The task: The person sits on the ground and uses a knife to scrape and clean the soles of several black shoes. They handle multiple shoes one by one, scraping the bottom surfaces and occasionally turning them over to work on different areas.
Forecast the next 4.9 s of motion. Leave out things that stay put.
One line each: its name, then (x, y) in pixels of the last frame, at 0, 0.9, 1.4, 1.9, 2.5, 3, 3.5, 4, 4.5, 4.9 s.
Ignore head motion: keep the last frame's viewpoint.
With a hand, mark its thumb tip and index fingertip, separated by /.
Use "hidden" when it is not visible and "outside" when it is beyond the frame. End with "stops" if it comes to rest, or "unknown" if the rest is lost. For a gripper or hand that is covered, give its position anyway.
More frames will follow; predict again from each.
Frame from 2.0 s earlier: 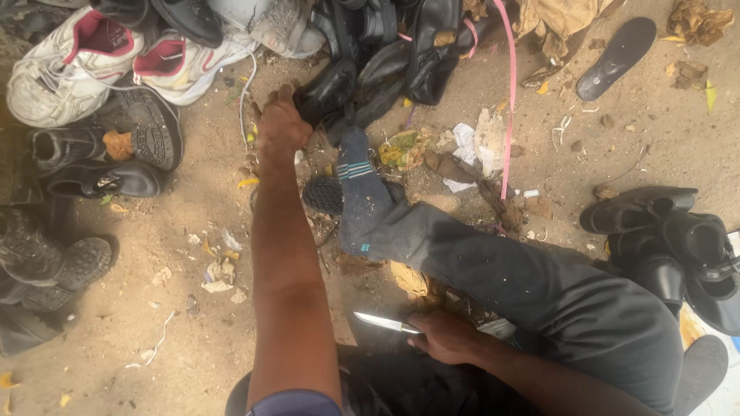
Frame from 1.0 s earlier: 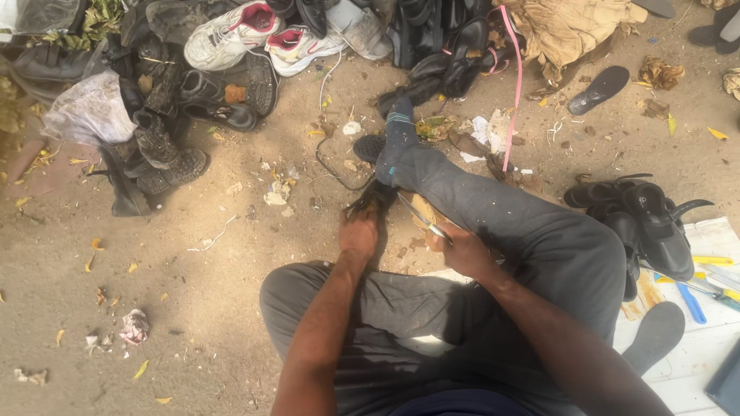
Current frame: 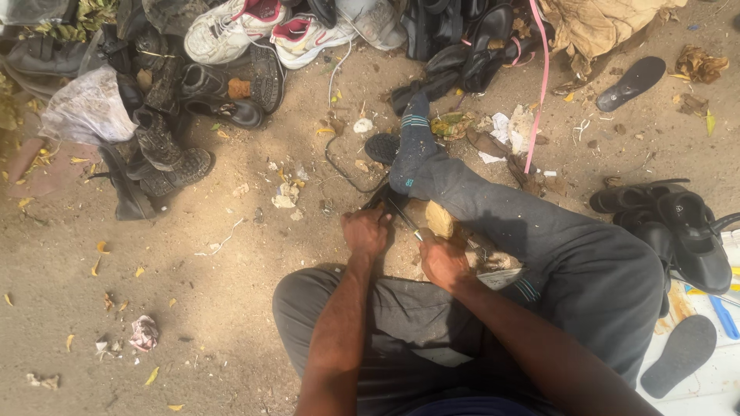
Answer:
knife with yellow handle: (412, 228) (400, 230) (395, 234) (393, 229) (407, 260) (437, 271) (439, 266) (432, 255) (455, 266) (434, 225)
small black leather shoe: (379, 202) (387, 198) (385, 200) (386, 201) (399, 209) (417, 218) (421, 218) (426, 219) (416, 223) (383, 228)
left hand: (388, 214)/(383, 212) (383, 210)/(383, 207) (383, 211)/(381, 209) (385, 211)/(384, 213) (400, 213)/(403, 215) (418, 218)/(419, 221) (413, 217)/(419, 215) (428, 229)/(429, 220) (432, 254)/(434, 250) (420, 212)/(416, 209)
right hand: (422, 241)/(422, 232) (409, 247)/(405, 243) (397, 245)/(397, 252) (396, 247)/(396, 245) (409, 272)/(410, 265) (438, 287)/(445, 279) (437, 282)/(442, 278) (432, 271)/(425, 270) (462, 280)/(464, 284) (446, 237)/(446, 239)

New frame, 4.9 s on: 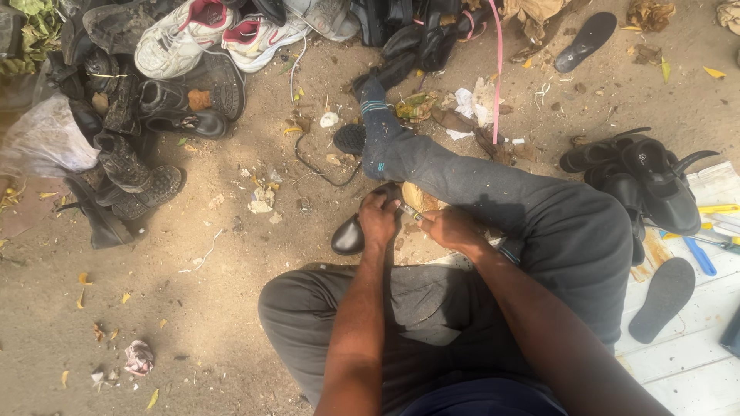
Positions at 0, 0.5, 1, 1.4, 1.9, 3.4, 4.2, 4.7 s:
knife with yellow handle: (412, 213) (408, 216) (397, 219) (400, 226) (409, 241) (393, 205) (401, 232) (397, 252)
small black leather shoe: (362, 222) (366, 223) (367, 222) (372, 216) (375, 209) (366, 212) stops
left hand: (397, 201)/(392, 199) (392, 197)/(391, 195) (378, 194)/(381, 192) (372, 188)/(372, 185) (393, 212)/(378, 196) (370, 198)/(367, 195) (361, 198)/(358, 192) (357, 197)/(354, 193)
right hand: (424, 223)/(425, 225) (411, 229)/(411, 234) (402, 235)/(405, 239) (402, 241)/(407, 242) (425, 261)/(426, 251) (409, 219)/(405, 206) (411, 246)/(411, 238) (407, 274)/(408, 262)

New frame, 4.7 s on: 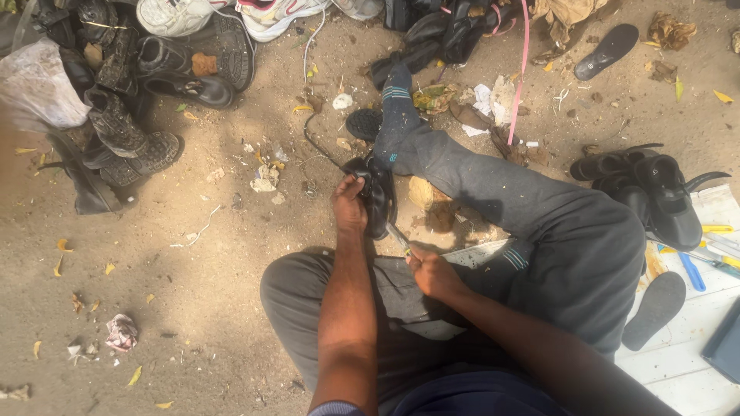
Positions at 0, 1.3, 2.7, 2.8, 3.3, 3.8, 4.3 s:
knife with yellow handle: (399, 238) (415, 212) (389, 199) (384, 197) (396, 205) (431, 210) (419, 222)
small black leather shoe: (373, 198) (385, 185) (362, 186) (366, 191) (377, 203) (394, 193) (394, 193)
left hand: (362, 179)/(359, 174) (392, 191)/(393, 195) (369, 201)/(363, 194) (370, 201)/(363, 191) (377, 208)/(369, 202) (365, 203)/(342, 195) (358, 194)/(348, 194)
right hand: (407, 260)/(408, 248) (419, 223)/(429, 208) (402, 219)/(400, 196) (396, 208)/(394, 190) (408, 212)/(403, 202) (448, 233)/(439, 215) (434, 237)/(431, 230)

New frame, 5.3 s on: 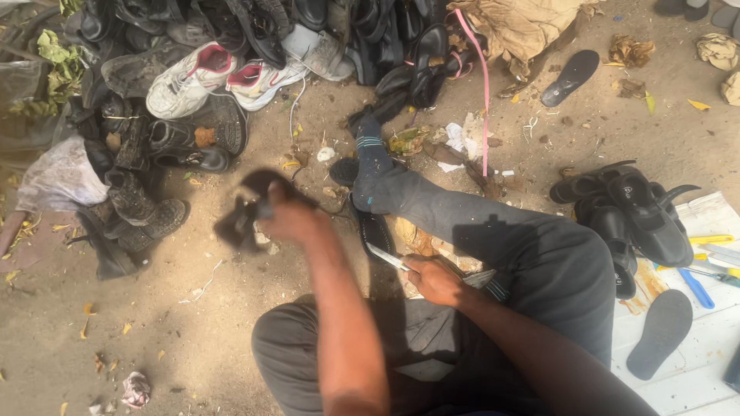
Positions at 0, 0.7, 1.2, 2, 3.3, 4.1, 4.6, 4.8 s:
knife with yellow handle: (391, 259) (401, 233) (386, 247) (377, 240) (380, 251) (377, 243) stops
small black leather shoe: (373, 229) (366, 216) outside hidden hidden hidden hidden hidden
black lace-up shoe: (106, 248) (106, 248) (106, 248) (82, 216) (312, 197) stops
white cloth bag: (60, 176) (60, 176) (60, 176) (60, 176) (75, 160) (332, 80) stops
black buckle-strap shoe: (192, 158) (192, 158) (192, 158) (192, 158) (192, 158) (200, 138) (285, 134) (341, 142)
left hand: (294, 180)/(280, 182) (371, 235)/(366, 236) (81, 266)/(89, 260) (133, 204)/(97, 182) (119, 157)/(107, 154) (248, 132)/(228, 131) (280, 137)/(278, 138) (326, 132)/(328, 127)
right hand: (410, 278)/(402, 260) (418, 253)/(414, 237) (401, 265)/(397, 247) (387, 250)/(384, 233) (391, 262)/(390, 248) (390, 257)/(389, 243) stops

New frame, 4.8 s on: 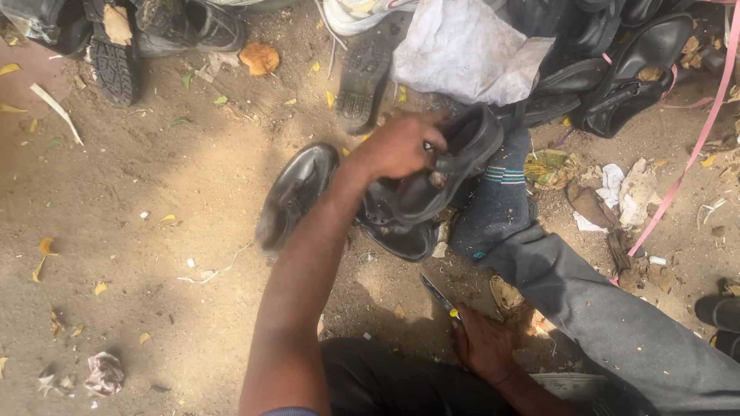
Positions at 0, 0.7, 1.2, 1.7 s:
knife with yellow handle: (443, 299) (439, 295) (455, 275) (499, 316)
black buckle-strap shoe: (449, 164) (420, 155) stops
black shoe with grey patterned sole: (365, 75) (296, 179) (407, 357) (426, 410)
left hand: (428, 137)/(434, 130) (334, 150)/(253, 121) (383, 284)/(392, 270) (432, 305)/(387, 286)
right hand: (455, 322)/(459, 300) (453, 319)/(457, 297) (460, 310)/(466, 284) (500, 351)/(501, 321)

